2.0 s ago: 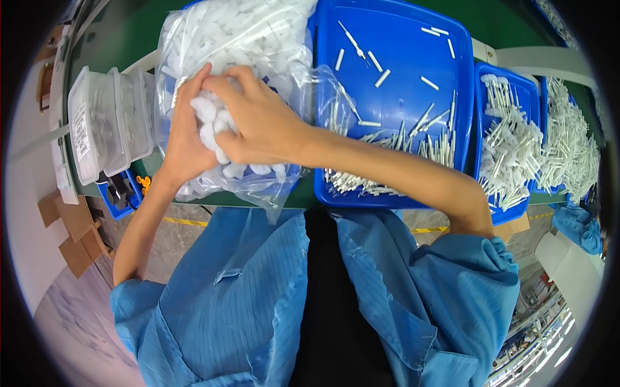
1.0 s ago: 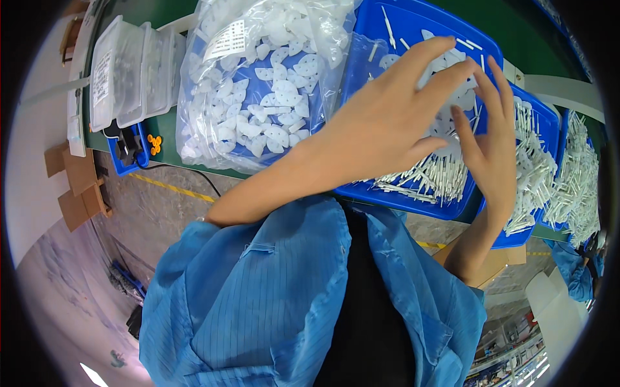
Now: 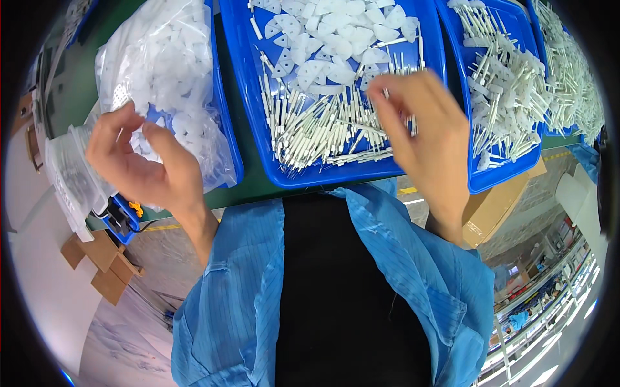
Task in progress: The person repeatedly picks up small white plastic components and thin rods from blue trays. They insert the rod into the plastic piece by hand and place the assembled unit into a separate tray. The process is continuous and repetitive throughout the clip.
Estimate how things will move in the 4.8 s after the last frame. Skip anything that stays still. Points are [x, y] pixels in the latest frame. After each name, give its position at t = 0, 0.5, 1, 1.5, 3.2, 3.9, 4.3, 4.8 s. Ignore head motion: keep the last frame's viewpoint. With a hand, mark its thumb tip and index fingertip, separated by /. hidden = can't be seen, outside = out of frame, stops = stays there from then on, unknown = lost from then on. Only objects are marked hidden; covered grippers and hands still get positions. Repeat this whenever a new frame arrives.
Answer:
white semicircular plastic piece: [325, 89] [325, 86] [328, 74] [324, 100] [298, 73] [308, 113] [318, 112] [324, 119]
thin white rod: hidden [411, 127] [366, 105] [354, 120] [321, 103] [328, 132] [325, 132] [321, 133]
left hand: [170, 119]/[149, 86] [319, 92]/[327, 79] [313, 94]/[309, 77] [308, 107]/[313, 71] [287, 93]/[271, 69] [298, 126]/[275, 101] [324, 149]/[296, 95] [324, 147]/[324, 152]
right hand: [378, 102]/[384, 89] [398, 124]/[410, 118] [362, 113]/[357, 102] [333, 123]/[337, 104] [322, 115]/[319, 113] [301, 143]/[302, 128] [324, 137]/[324, 116] [349, 105]/[346, 114]

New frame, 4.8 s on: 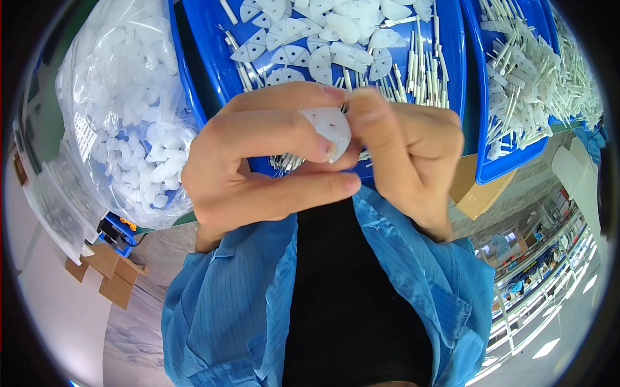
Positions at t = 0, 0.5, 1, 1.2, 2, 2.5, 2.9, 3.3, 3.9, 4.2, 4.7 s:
white semicircular plastic piece: [327, 131] [314, 93] [300, 72] [303, 75] [326, 101] [329, 123] [321, 157] [366, 174] [305, 94] [318, 96] [332, 99]
thin white rod: [328, 158] [323, 160] [307, 149] [326, 151] [317, 165] [316, 177] [311, 179] [306, 182] [298, 185] [313, 176] [315, 171]
thin white rod: hidden [395, 78] [343, 102] [344, 117] [378, 146] [344, 138] [338, 148] [332, 160] [321, 180] [333, 172] [333, 171]
left hand: [328, 162]/[330, 174] [290, 116]/[286, 64] [266, 92]/[275, 54] [268, 100]/[277, 63] [325, 131]/[298, 85] [325, 164]/[292, 111] [334, 177]/[320, 119] [342, 197]/[345, 201] [283, 125]/[271, 76] [297, 129]/[273, 78] [299, 121]/[293, 83]
right hand: [359, 109]/[353, 117] [401, 86]/[413, 77] [337, 118]/[343, 104] [333, 120]/[339, 113] [351, 134]/[349, 133] [313, 150]/[330, 121] [325, 156]/[332, 127] [347, 194]/[357, 186] [388, 130]/[393, 120] [356, 141]/[363, 118] [365, 139]/[353, 132]

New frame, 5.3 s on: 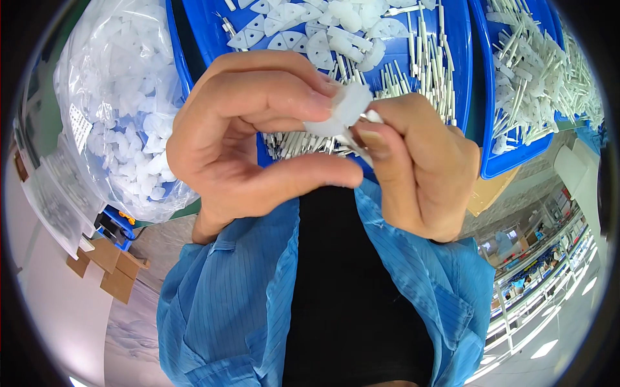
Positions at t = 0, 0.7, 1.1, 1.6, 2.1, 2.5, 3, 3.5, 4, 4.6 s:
white semicircular plastic piece: [341, 109] [328, 159] [331, 147] [340, 152] hidden hidden hidden hidden hidden hidden
white semicircular plastic piece: hidden hidden hidden hidden [307, 44] [327, 67] [322, 63] [339, 83] [334, 133] [327, 110]
thin white rod: hidden hidden hidden hidden hidden [417, 81] [366, 101] [360, 105] [348, 149] hidden
left hand: [339, 155]/[298, 101] [328, 187]/[311, 108] [326, 162]/[324, 123] [316, 170]/[322, 152] [309, 61]/[303, 29] [322, 73]/[326, 37] [302, 86]/[291, 44] [322, 112]/[294, 83] [326, 146]/[297, 112] [339, 149]/[324, 82]
right hand: [361, 128]/[358, 124] [324, 157]/[328, 120] [336, 142]/[333, 115] [419, 138]/[363, 113] [551, 130]/[540, 112] [420, 104]/[430, 92] [359, 116]/[358, 103] [343, 127]/[350, 117] [322, 156]/[335, 138] [331, 144]/[345, 105]

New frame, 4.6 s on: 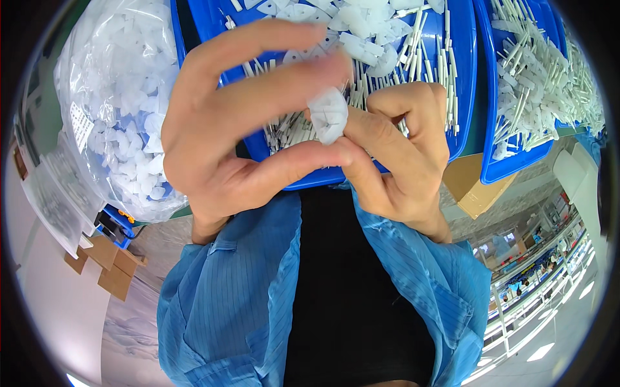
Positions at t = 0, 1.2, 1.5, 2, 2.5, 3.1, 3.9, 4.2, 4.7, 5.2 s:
white semicircular plastic piece: [328, 115] [284, 82] [287, 64] [313, 82] [318, 117] [337, 126] [321, 146] [321, 91] [312, 72] [326, 77]
thin white rod: hidden [280, 156] [287, 144] [320, 148] [303, 184] [300, 194] [296, 210] [288, 172] [284, 157] [308, 144]
thin white rod: hidden hidden [343, 107] [334, 100] [326, 137] [326, 163] [326, 212] [313, 170] [307, 157] [329, 141]
thin white rod: hidden hidden hidden hidden hidden hidden [381, 57] [382, 65] [352, 102] [360, 116]
left hand: [339, 155]/[326, 88] [246, 91]/[267, 44] [248, 80]/[268, 49] [298, 116]/[269, 62] [314, 205]/[270, 119] [331, 162]/[307, 139] [287, 194]/[281, 115] [284, 105]/[283, 66] [275, 92]/[277, 54] [298, 101]/[290, 62]
right hand: [332, 149]/[347, 110] [413, 67]/[406, 44] [341, 118]/[336, 96] [323, 118]/[319, 100] [303, 148]/[319, 120] [332, 152]/[339, 118] [407, 65]/[402, 48] [413, 79]/[407, 61] [354, 120]/[349, 103] [346, 123]/[348, 122]

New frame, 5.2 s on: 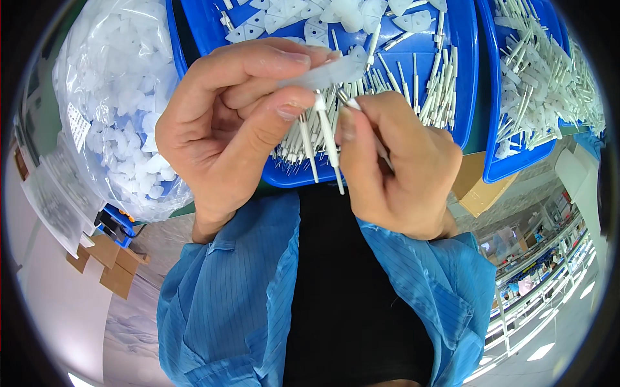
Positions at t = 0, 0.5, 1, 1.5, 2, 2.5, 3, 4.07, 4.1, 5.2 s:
white semicircular plastic piece: [325, 74] [311, 86] [311, 75] [332, 96] [334, 126] [355, 156] [338, 146] [354, 133] [355, 133] hidden
thin white rod: [307, 143] [309, 147] [311, 151] [313, 154] hidden hidden hidden hidden hidden hidden
thin white rod: [328, 140] [322, 148] [318, 144] [329, 161] [330, 192] hidden hidden hidden hidden hidden
thin white rod: [360, 114] [373, 122] [377, 115] [356, 111] [355, 133] hidden hidden hidden hidden hidden
left hand: [295, 100]/[287, 60] [299, 108]/[283, 73] [289, 93]/[279, 62] [312, 117]/[292, 82] [328, 184]/[287, 112] [352, 210]/[323, 150] [338, 169]/[333, 117] [333, 152]/[322, 138] [333, 152]/[323, 141] [283, 80]/[272, 52]
right hand: [346, 121]/[348, 120] [356, 120]/[352, 121] [356, 118]/[353, 117] [346, 126]/[347, 115] [344, 150]/[336, 153] [319, 158]/[339, 128] [343, 148]/[346, 119] [342, 136]/[341, 111] [340, 133]/[340, 111] [555, 83]/[560, 71]

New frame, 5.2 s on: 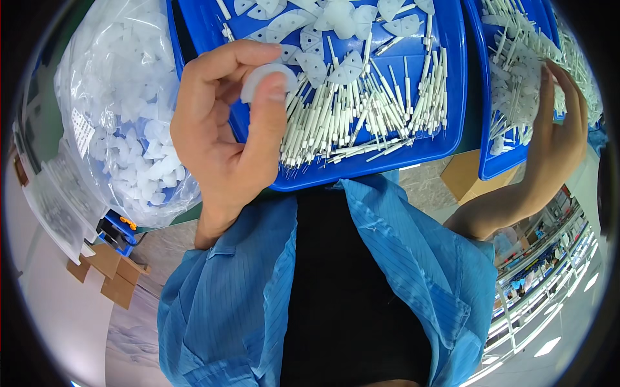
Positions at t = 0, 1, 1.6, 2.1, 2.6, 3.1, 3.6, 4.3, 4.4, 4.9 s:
white semicircular plastic piece: [268, 81] [293, 68] [292, 90] [287, 158] [324, 143] [317, 140] [328, 114] [267, 87] [274, 85] [258, 75]
thin white rod: hidden [358, 125] [319, 110] [310, 175] hidden hidden hidden [288, 120] [283, 128] [267, 158]
left hand: [285, 85]/[275, 57] [282, 83]/[272, 36] [297, 127]/[252, 88] [314, 182]/[246, 116] [323, 204]/[302, 123] [327, 188]/[297, 112] [327, 155]/[307, 150] [266, 119]/[229, 61] [263, 119]/[241, 64] [210, 92]/[218, 53]
right hand: [546, 78]/[550, 66] [357, 122]/[345, 97] [319, 130]/[318, 120] [286, 199]/[305, 165] [316, 165]/[319, 129] [321, 159]/[324, 125] [345, 137]/[318, 120] [385, 149]/[364, 129] [385, 149]/[365, 129] [414, 129]/[402, 95]

